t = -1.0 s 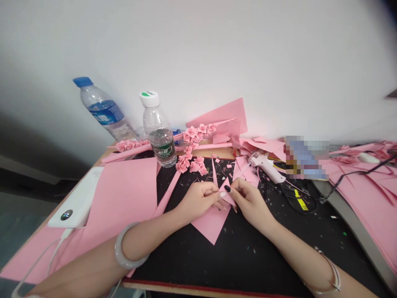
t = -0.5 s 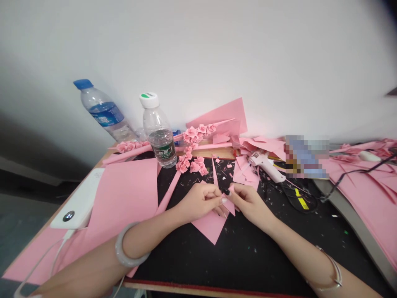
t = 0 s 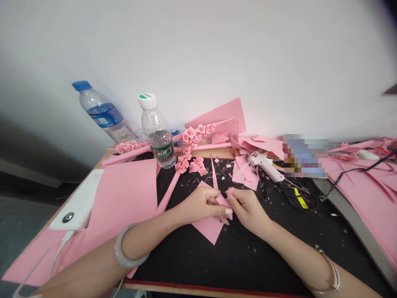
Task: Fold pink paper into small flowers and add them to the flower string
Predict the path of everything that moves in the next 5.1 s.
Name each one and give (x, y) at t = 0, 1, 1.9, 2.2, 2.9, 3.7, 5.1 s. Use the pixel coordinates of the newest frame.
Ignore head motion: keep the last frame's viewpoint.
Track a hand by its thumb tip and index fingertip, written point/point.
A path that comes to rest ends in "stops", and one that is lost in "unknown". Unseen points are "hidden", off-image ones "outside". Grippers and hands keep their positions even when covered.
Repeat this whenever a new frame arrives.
small folded pink paper: (225, 204) (223, 196) (221, 192) (220, 194) stops
left hand: (231, 212)/(226, 209) (226, 194)/(221, 206) (223, 189)/(224, 198) (222, 188)/(223, 197) (220, 186)/(220, 198) (222, 193)/(223, 194) (224, 197)/(225, 187)
right hand: (225, 194)/(233, 210) (227, 192)/(232, 205) (229, 189)/(233, 203) (227, 191)/(233, 204) (230, 196)/(227, 202) (225, 200)/(222, 198) (226, 188)/(232, 195)

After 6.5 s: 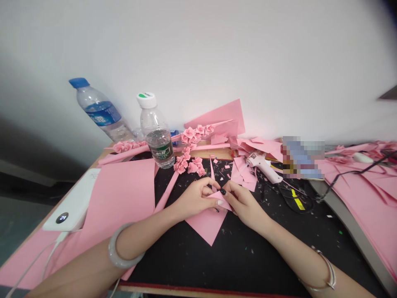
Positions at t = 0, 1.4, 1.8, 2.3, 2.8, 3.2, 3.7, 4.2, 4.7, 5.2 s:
small folded pink paper: (220, 199) (218, 198) (218, 186) (219, 184) (221, 188) (220, 189) (218, 187) (217, 185) (218, 187) (220, 192)
left hand: (224, 203)/(220, 191) (220, 201)/(221, 184) (215, 187)/(212, 174) (219, 190)/(217, 179) (220, 191)/(223, 189) (220, 190)/(219, 191) (219, 186)/(220, 185) (217, 185)/(218, 185) (219, 187)/(220, 187) (221, 190)/(222, 191)
right hand: (224, 191)/(229, 200) (226, 192)/(233, 201) (228, 191)/(232, 200) (228, 188)/(232, 200) (232, 188)/(225, 172) (233, 189)/(223, 174) (231, 190)/(221, 173) (228, 191)/(220, 171) (229, 191)/(221, 184) (230, 189)/(228, 192)

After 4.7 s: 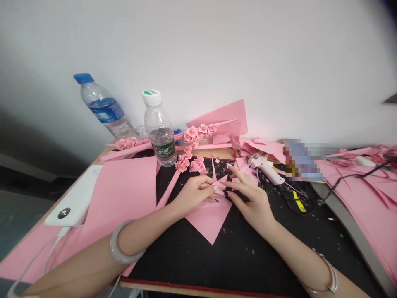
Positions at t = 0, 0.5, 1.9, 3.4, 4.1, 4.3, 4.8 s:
small folded pink paper: (220, 186) (222, 191) (223, 188) (225, 198) stops
left hand: (221, 187)/(222, 187) (223, 190)/(223, 191) (221, 187)/(222, 188) (225, 196)/(227, 196) (226, 199)/(225, 200) (225, 199)/(223, 200) (226, 200)/(221, 201)
right hand: (231, 191)/(223, 184) (232, 189)/(230, 192) (230, 194)/(231, 194) (228, 192)/(232, 205) stops

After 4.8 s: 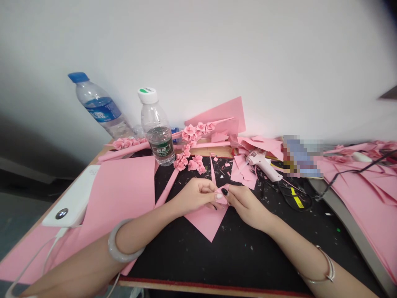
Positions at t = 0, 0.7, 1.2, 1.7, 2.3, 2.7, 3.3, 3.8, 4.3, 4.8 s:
small folded pink paper: (221, 196) (220, 194) (219, 201) (227, 188) (224, 192) (225, 192) (221, 189) (219, 189) (219, 193) (220, 197)
left hand: (224, 197)/(220, 198) (224, 193)/(220, 198) (224, 200)/(218, 206) (216, 179)/(224, 186) (224, 191)/(224, 199) (221, 188)/(225, 193) (220, 189)/(220, 185) (220, 190)/(217, 184) (222, 196)/(220, 182) (224, 201)/(222, 179)
right hand: (224, 191)/(231, 204) (226, 192)/(233, 204) (224, 195)/(231, 206) (234, 186)/(227, 189) (229, 194)/(225, 197) (229, 193)/(224, 196) (225, 195)/(219, 195) (227, 194)/(217, 192) (227, 190)/(227, 193) (224, 191)/(228, 192)

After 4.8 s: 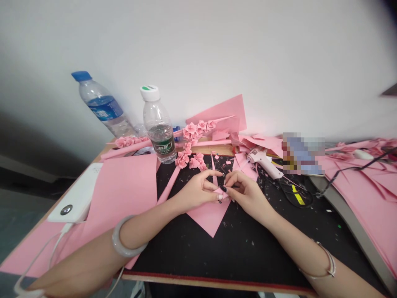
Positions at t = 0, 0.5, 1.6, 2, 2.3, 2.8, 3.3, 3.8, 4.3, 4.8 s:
small folded pink paper: (221, 194) (220, 193) (220, 187) (221, 196) (222, 198) (223, 200) (222, 202) (221, 196) stops
left hand: (225, 198)/(223, 177) (223, 199)/(223, 177) (222, 192)/(220, 173) (225, 201)/(224, 179) (226, 204)/(225, 179) (226, 200)/(228, 180) (227, 207)/(226, 184) (225, 203)/(224, 180) stops
right hand: (226, 188)/(229, 189) (226, 188)/(230, 192) (227, 191)/(230, 192) (224, 190)/(230, 194) (221, 191)/(231, 194) (223, 191)/(232, 194) (220, 193)/(229, 195) (226, 189)/(235, 199) (225, 189)/(233, 199) (225, 190)/(232, 203)

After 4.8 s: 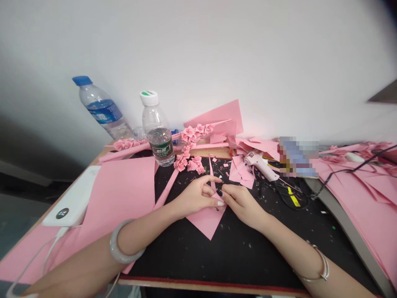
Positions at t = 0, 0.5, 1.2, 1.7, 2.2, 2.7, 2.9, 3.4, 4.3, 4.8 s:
small folded pink paper: (218, 199) (218, 198) (218, 198) (218, 189) (218, 189) (216, 186) (216, 186) (215, 187) (219, 197) (219, 196)
left hand: (224, 205)/(221, 183) (224, 204)/(223, 185) (224, 206)/(224, 183) (219, 187)/(218, 191) (220, 190)/(221, 195) (217, 182)/(223, 187) (218, 183)/(222, 188) (220, 188)/(223, 189) (226, 202)/(226, 209) (227, 201)/(226, 207)
right hand: (222, 192)/(229, 205) (221, 192)/(228, 205) (223, 192)/(227, 199) (223, 187)/(226, 191) (228, 189)/(221, 187) (227, 191)/(216, 184) (228, 192)/(215, 185) (230, 191)/(216, 187) (223, 192)/(229, 205) (224, 192)/(231, 205)

